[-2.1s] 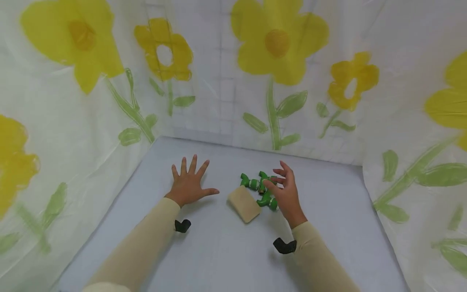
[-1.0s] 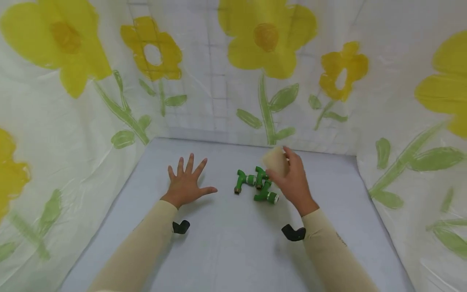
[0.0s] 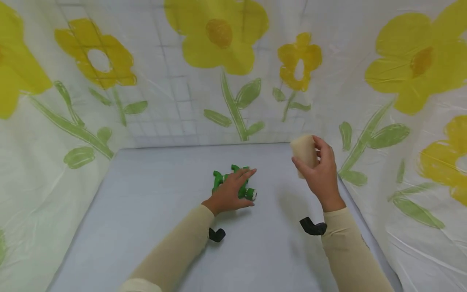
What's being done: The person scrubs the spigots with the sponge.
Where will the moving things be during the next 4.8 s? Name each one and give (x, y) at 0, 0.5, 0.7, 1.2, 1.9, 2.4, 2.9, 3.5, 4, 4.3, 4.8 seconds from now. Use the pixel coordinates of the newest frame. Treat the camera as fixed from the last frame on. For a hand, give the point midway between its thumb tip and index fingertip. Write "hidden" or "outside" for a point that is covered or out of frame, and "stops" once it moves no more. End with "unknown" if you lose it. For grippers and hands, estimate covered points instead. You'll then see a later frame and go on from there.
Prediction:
beige sponge: (304, 152) (302, 154) (301, 155) (290, 153) (235, 165) (236, 158) (227, 165) (238, 156) (233, 160) (221, 173) (221, 176)
green spigot: (247, 193) (251, 194) (252, 195) (233, 173) (219, 158) (215, 160) (213, 158) (220, 164) (216, 162) stops
left hand: (252, 187) (255, 192) (253, 195) (235, 168) (217, 159) (213, 161) stops
right hand: (301, 147) (299, 148) (298, 150) (287, 149) (233, 164) (232, 160) (228, 166) (235, 159) (231, 163) (222, 171) (222, 173)

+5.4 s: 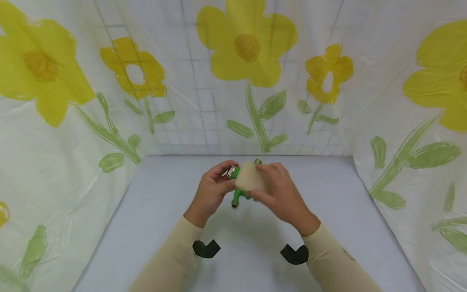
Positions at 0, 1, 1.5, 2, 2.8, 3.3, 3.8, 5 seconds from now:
beige sponge: (250, 178) (250, 177) (251, 177) (252, 184) (259, 176) (256, 179) (255, 177) (257, 170)
right hand: (250, 180) (250, 180) (251, 180) (251, 182) (257, 175) (256, 176) (255, 176) (257, 172)

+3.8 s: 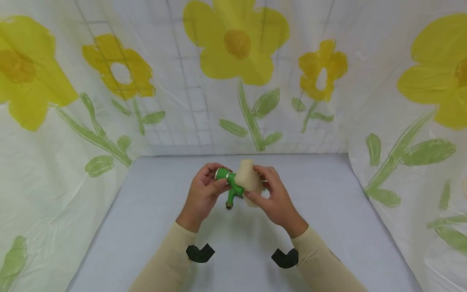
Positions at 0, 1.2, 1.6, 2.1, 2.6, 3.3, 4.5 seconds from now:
beige sponge: (249, 179) (250, 171) (244, 178) (243, 179) (244, 181) (249, 173) (254, 170)
green spigot: (230, 178) (234, 177) (234, 166) (235, 166) (238, 163) (236, 184) (236, 187)
left hand: (224, 176) (231, 184) (233, 182) (231, 185) (229, 183) (231, 187) (233, 194)

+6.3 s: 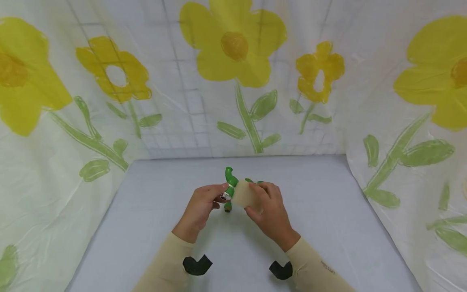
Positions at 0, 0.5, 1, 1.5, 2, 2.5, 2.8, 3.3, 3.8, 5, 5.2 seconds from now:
green spigot: (231, 182) (231, 196) (239, 205) (233, 186) (229, 183) (228, 186) (230, 192) (230, 191) (228, 193) (223, 190) (224, 187)
left hand: (225, 188) (230, 193) (235, 205) (229, 187) (228, 187) (228, 189) (233, 197) (230, 197) (227, 194) (224, 194) (221, 191)

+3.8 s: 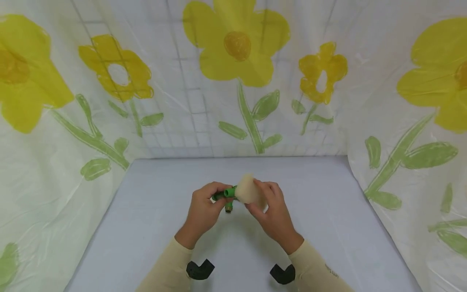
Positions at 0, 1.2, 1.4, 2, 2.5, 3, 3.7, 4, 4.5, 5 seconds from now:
beige sponge: (250, 191) (246, 192) (243, 195) (250, 193) (249, 195) (250, 197) (249, 201) (248, 205) (245, 217) (247, 207)
green spigot: (229, 193) (225, 190) (226, 187) (229, 190) (230, 190) (229, 190) (231, 204) (229, 205) (221, 221) (229, 208)
left hand: (229, 194) (225, 194) (223, 191) (224, 192) (227, 192) (225, 189) (225, 198) (222, 198) (229, 209) (227, 202)
right hand: (246, 195) (244, 193) (244, 196) (251, 194) (251, 196) (248, 197) (244, 199) (243, 202) (243, 218) (243, 206)

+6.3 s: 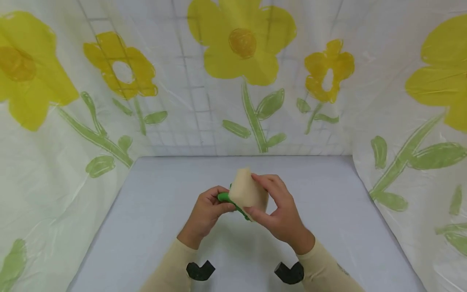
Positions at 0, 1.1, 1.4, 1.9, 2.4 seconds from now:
beige sponge: (247, 191) (251, 182) (240, 190) (235, 190) (236, 192)
green spigot: (226, 199) (228, 194) (220, 191) stops
left hand: (231, 202) (225, 194) (224, 194) (223, 191) (217, 193)
right hand: (248, 191) (247, 186) (241, 191) (234, 192) (235, 190)

